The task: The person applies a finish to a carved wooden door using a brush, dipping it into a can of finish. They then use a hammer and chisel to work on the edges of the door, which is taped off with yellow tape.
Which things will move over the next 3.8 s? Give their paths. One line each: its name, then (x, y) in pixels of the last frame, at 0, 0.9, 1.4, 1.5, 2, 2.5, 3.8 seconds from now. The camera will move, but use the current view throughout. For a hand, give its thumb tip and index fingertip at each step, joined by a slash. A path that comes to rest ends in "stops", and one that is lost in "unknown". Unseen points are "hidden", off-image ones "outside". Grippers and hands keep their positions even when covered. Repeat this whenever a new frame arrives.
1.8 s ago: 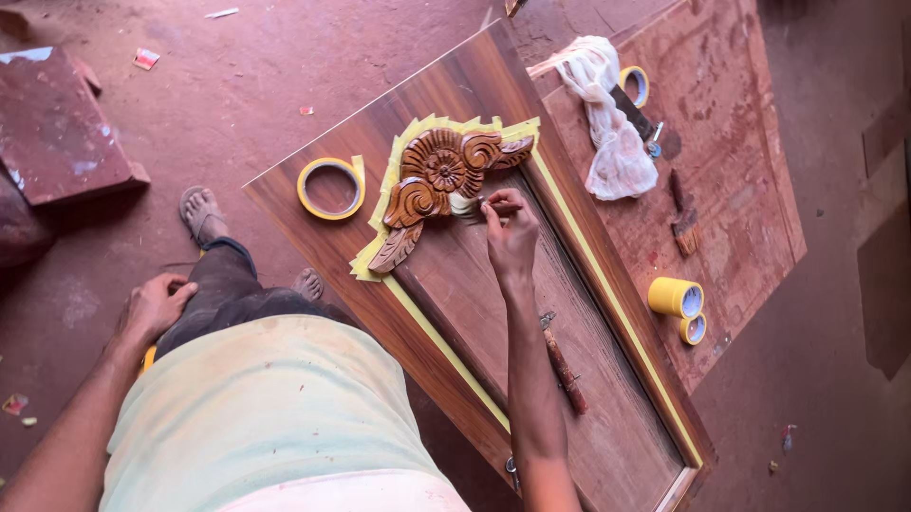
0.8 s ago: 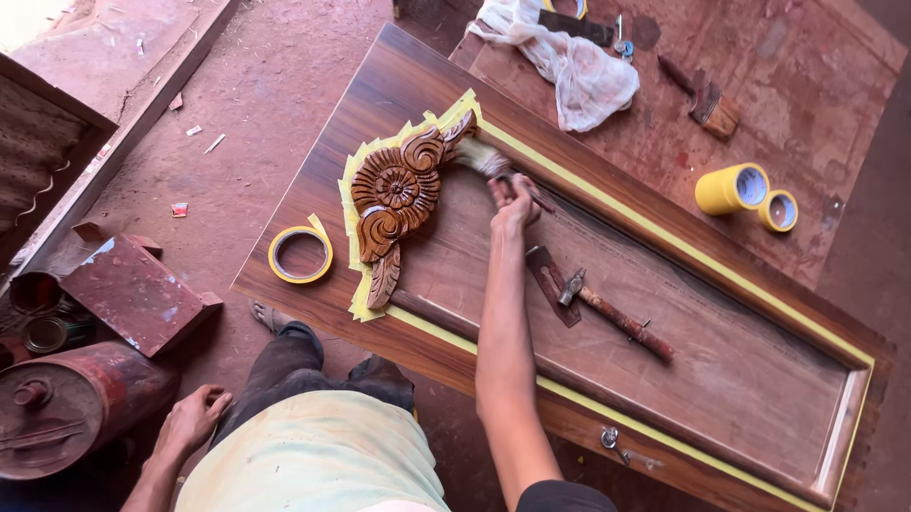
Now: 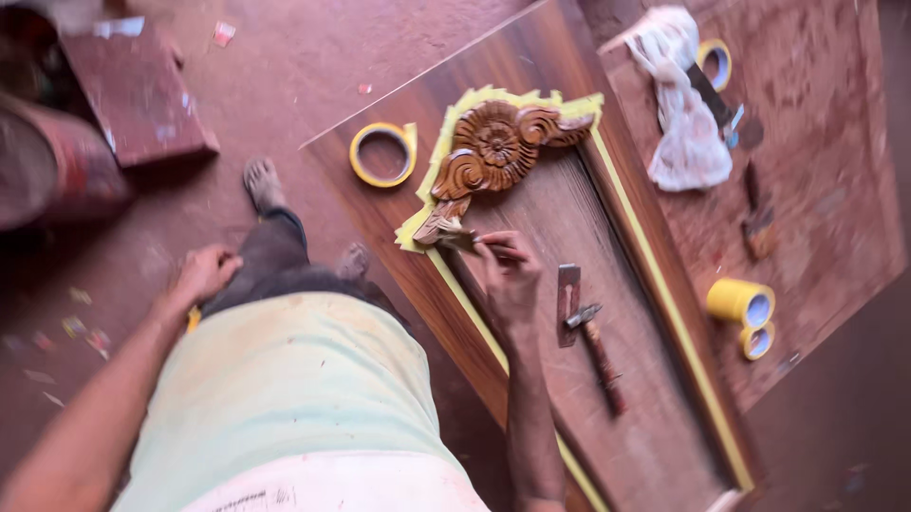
paintbrush with pale bristles: (467, 239) (469, 231) (495, 212) (478, 241) (488, 229) (451, 223) hidden
left hand: (256, 251)/(247, 242) (244, 246)/(239, 250) (243, 242)/(235, 238) (240, 246)/(233, 244) (252, 243)/(244, 236) (258, 238)/(247, 235) (239, 243)/(234, 245)
right hand: (477, 242)/(481, 237) (480, 269)/(472, 259) (519, 225)/(516, 220) (497, 255)/(496, 248) (506, 225)/(511, 224) (440, 265)/(436, 241) (433, 234)/(427, 224)

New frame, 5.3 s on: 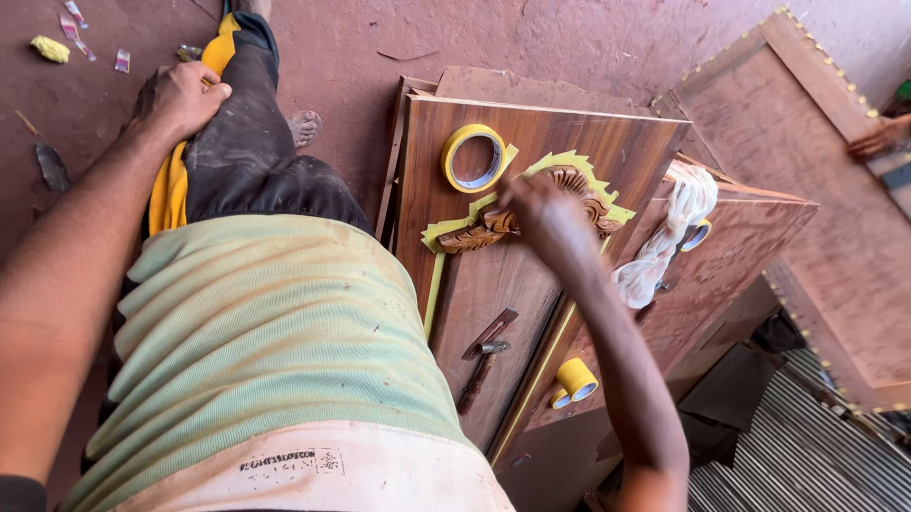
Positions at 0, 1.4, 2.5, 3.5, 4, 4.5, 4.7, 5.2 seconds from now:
paintbrush with pale bristles: hidden (429, 280) (428, 288) (395, 244) (408, 423) (392, 258) (398, 270) (500, 297)
left hand: (245, 80)/(228, 69) (210, 102)/(196, 91) (174, 94)/(159, 75) (253, 58)/(251, 38) (289, 64)/(287, 42) (281, 49)/(278, 29) (275, 51)/(271, 39) (354, 52)/(357, 57)
right hand: (507, 202)/(498, 195) (391, 294)/(399, 283) (398, 296)/(408, 302) (372, 257)/(372, 264) (409, 416)/(400, 420) (379, 268)/(378, 275) (380, 290)/(384, 293) (478, 320)/(482, 322)

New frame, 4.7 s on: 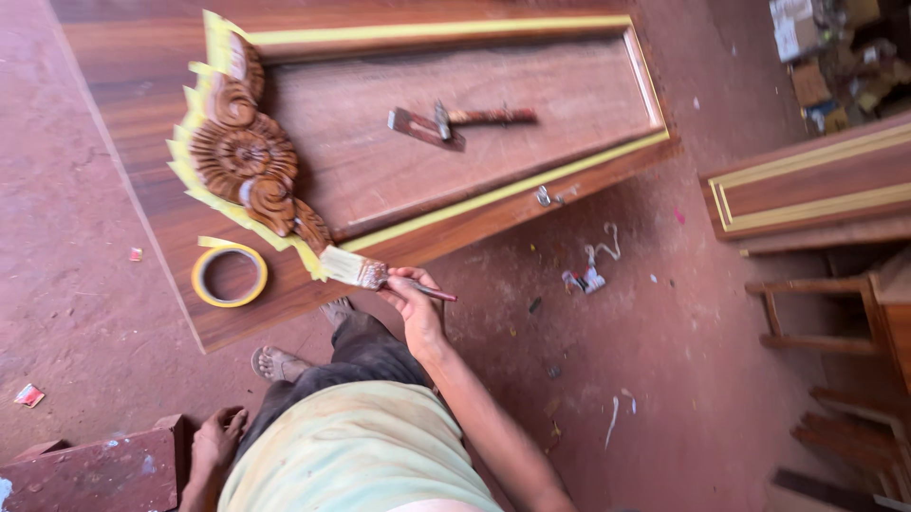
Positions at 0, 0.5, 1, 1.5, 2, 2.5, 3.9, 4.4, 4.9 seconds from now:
paintbrush with pale bristles: (373, 274) (377, 150) (384, 20) outside stops
wooden-handled hammer: (481, 117) (481, 117) (481, 117) (481, 117) (485, 135) (347, 178) (393, 328) (393, 323) (395, 318)
small metal nail punch: hidden hidden hidden hidden (503, 128) (516, 118) (331, 216) (339, 213) (332, 221)
left hand: (252, 397)/(248, 395) (212, 369)/(218, 358) (203, 345)/(207, 339) (335, 414)/(336, 417) (349, 265)/(346, 260) (363, 218)/(364, 236) (420, 332)/(419, 342) stops
right hand: (398, 279)/(401, 272) (409, 161)/(412, 154) (422, 9)/(418, 10) (438, 54)/(434, 57) (462, 161)/(466, 151) (515, 123)/(512, 118) (335, 206)/(330, 206) (335, 201)/(325, 200) (335, 207)/(331, 209)

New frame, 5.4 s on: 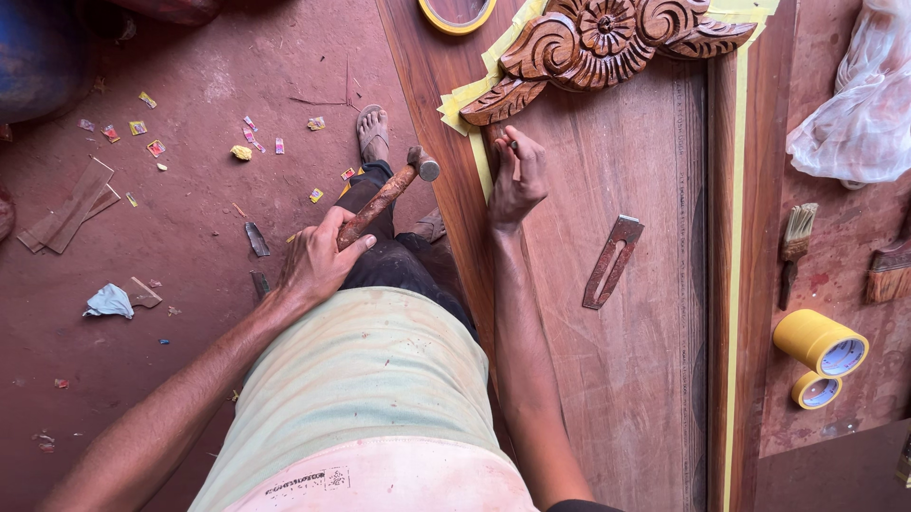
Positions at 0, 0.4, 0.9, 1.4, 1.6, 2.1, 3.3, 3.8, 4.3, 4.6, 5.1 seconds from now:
wooden-handled hammer: (384, 198) (392, 181) (423, 168) (458, 166) (502, 193) (401, 115) (455, 173) (442, 122) (427, 222) (450, 233) (496, 293)
small metal nail punch: (508, 142) (523, 139) (497, 137) (527, 154) (538, 160) (566, 175) hidden (546, 144) (530, 237) (522, 233) (549, 260)
left hand: (371, 238)/(352, 225) (378, 229)/(358, 217) (398, 213)/(383, 197) (423, 208)/(427, 158) (433, 224)/(447, 178) (370, 182)/(366, 129) (410, 220)/(421, 170) (402, 179)/(405, 125) (392, 255)/(402, 213) (410, 269)/(423, 227) (444, 295)/(467, 273)
right hand: (508, 142)/(513, 129) (514, 139)/(515, 130) (500, 144)/(500, 129) (491, 143)/(495, 126) (489, 146)/(493, 129) (567, 175)/(566, 168) (496, 139)/(498, 129) (544, 141)/(538, 138) (526, 238)/(521, 234) (521, 236)/(521, 233) (505, 243)/(509, 234)

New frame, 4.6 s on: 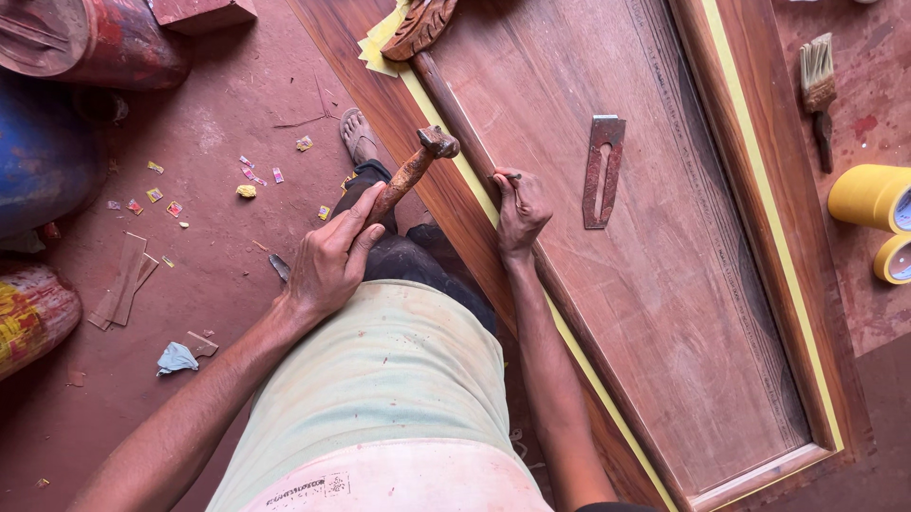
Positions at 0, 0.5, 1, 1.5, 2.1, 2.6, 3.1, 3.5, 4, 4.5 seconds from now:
wooden-handled hammer: (403, 178) (460, 221) (395, 193) (429, 257) (466, 301) (580, 334) (482, 279) (499, 331) (533, 346) (544, 354)
small metal nail punch: (508, 176) (548, 199) (584, 221) (556, 242) (552, 235) (563, 237) (573, 240) (589, 307) (583, 314) (581, 314)
left hand: (379, 229)/(377, 181) (415, 244)/(427, 210) (379, 242)/(373, 197) (400, 298)/(404, 258) (435, 337)/(442, 299) (508, 356)/(527, 340) (465, 334)/(454, 293) (477, 368)/(480, 334) (501, 385)/(511, 349) (507, 391)/(521, 355)
right hand: (502, 176)/(501, 172) (486, 187)/(487, 176) (580, 217)/(575, 212) (554, 240)/(551, 240) (546, 236)/(547, 232) (540, 234)/(540, 228) (575, 237)/(569, 233) (586, 305)/(582, 302) (574, 311)/(577, 310) (573, 311)/(576, 309)

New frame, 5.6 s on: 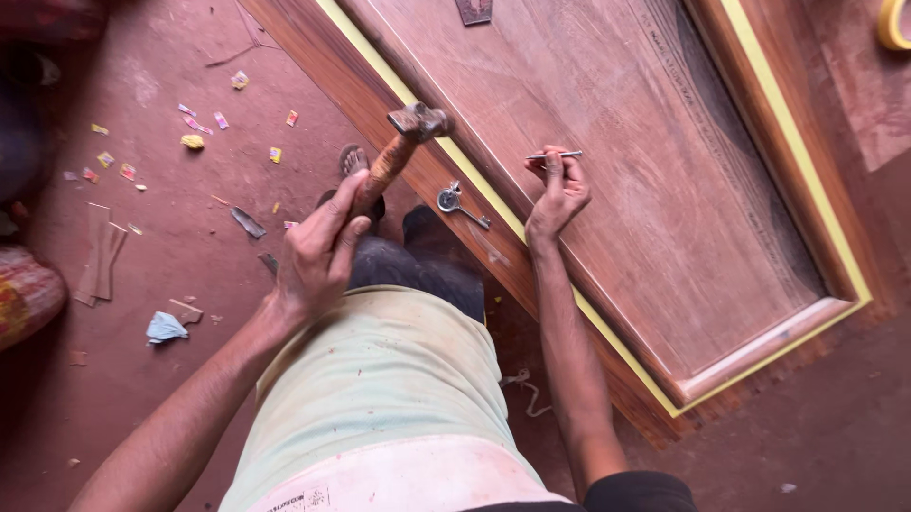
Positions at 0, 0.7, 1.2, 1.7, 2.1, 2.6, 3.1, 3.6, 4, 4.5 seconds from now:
wooden-handled hammer: (387, 165) (394, 210) (407, 272) (461, 281) (481, 283) (559, 341) (482, 278) (526, 310) (541, 315) (576, 341)
small metal nail punch: (555, 155) (587, 182) (572, 195) (568, 224) (562, 225) (601, 243) (639, 260) (637, 310) (632, 320) (610, 333)
left hand: (363, 223)/(357, 176) (389, 239)/(382, 211) (408, 307)/(395, 280) (457, 320)/(446, 292) (476, 319)/(467, 290) (530, 346)/(530, 320) (476, 318)/(467, 288) (509, 346)/(509, 316) (519, 353)/(522, 322) (546, 373)/(555, 340)
right hand: (552, 155)/(542, 153) (586, 168)/(580, 164) (569, 180)/(560, 180) (569, 219)/(564, 218) (558, 228)/(559, 225) (558, 249)/(553, 236) (636, 258)/(632, 253) (638, 309)/(629, 306) (632, 320)/(624, 318) (606, 327)/(610, 325)

